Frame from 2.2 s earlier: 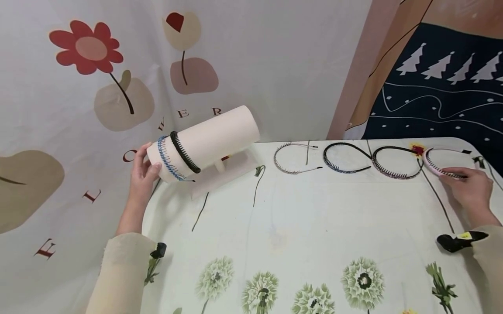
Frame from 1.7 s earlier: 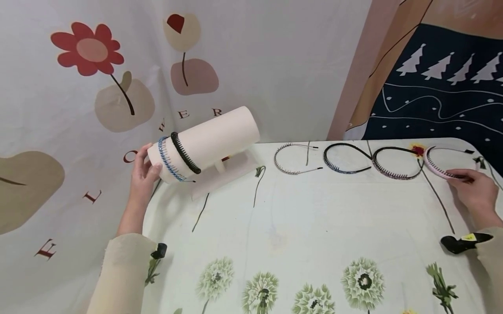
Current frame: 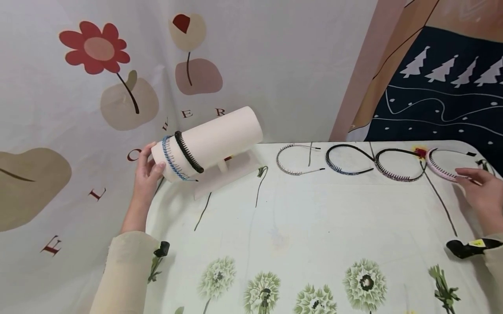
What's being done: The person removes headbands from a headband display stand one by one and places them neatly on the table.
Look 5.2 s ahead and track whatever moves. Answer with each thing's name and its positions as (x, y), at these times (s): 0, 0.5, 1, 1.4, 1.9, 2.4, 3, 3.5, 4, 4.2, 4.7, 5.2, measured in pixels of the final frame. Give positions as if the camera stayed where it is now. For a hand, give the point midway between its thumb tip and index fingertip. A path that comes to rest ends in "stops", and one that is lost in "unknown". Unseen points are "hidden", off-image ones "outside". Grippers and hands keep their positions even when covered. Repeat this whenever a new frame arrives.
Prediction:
right hand: (455, 173) (453, 174) (449, 173) (443, 171) (435, 169) (428, 166) (420, 166) (412, 167) (404, 169) (401, 169) (395, 170) (387, 172)

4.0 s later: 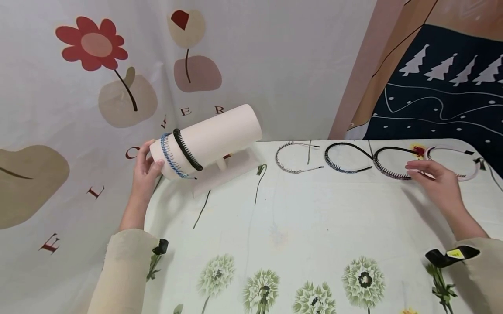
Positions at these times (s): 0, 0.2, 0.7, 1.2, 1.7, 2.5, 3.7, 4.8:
right hand: (402, 167) (399, 167) (393, 168) (386, 170) (381, 171) (369, 175) (352, 179) (329, 178)

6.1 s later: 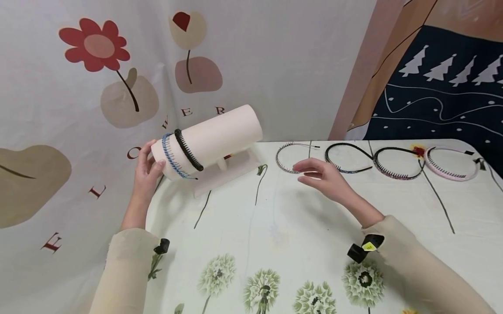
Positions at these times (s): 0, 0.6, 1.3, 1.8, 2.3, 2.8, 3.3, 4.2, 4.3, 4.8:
black toothed headband: (187, 152) (187, 152) (187, 152) (187, 152) (186, 148) (186, 149) (197, 147) (218, 161) (221, 162) (258, 165)
right hand: (290, 173) (260, 174) (214, 165) (187, 161) (183, 157) (186, 161) (199, 165) (226, 181) (228, 182) (245, 186)

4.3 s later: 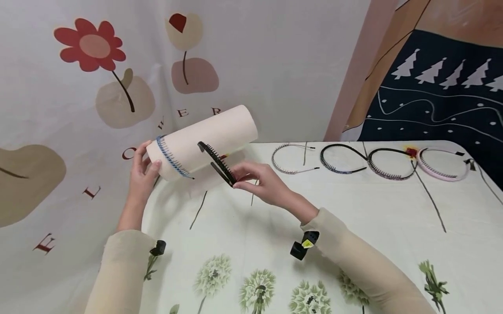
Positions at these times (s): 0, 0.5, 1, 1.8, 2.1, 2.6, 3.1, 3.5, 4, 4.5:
black toothed headband: (217, 162) (254, 166) (284, 181) (289, 190) stops
right hand: (224, 182) (241, 187) (263, 195) (268, 201) (268, 201) (269, 198) (263, 196) (250, 194) (223, 190) (195, 182)

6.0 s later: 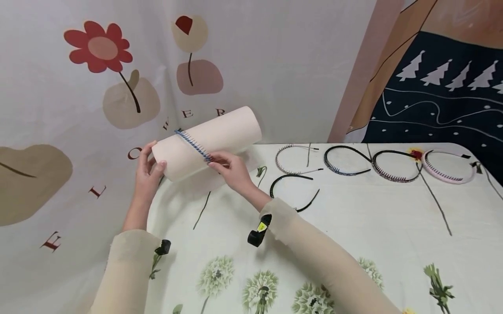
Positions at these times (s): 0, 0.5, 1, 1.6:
blue toothed headband: (193, 145) (230, 127) (256, 108) (297, 109)
right hand: (200, 161) (234, 149) (262, 132) (289, 128)

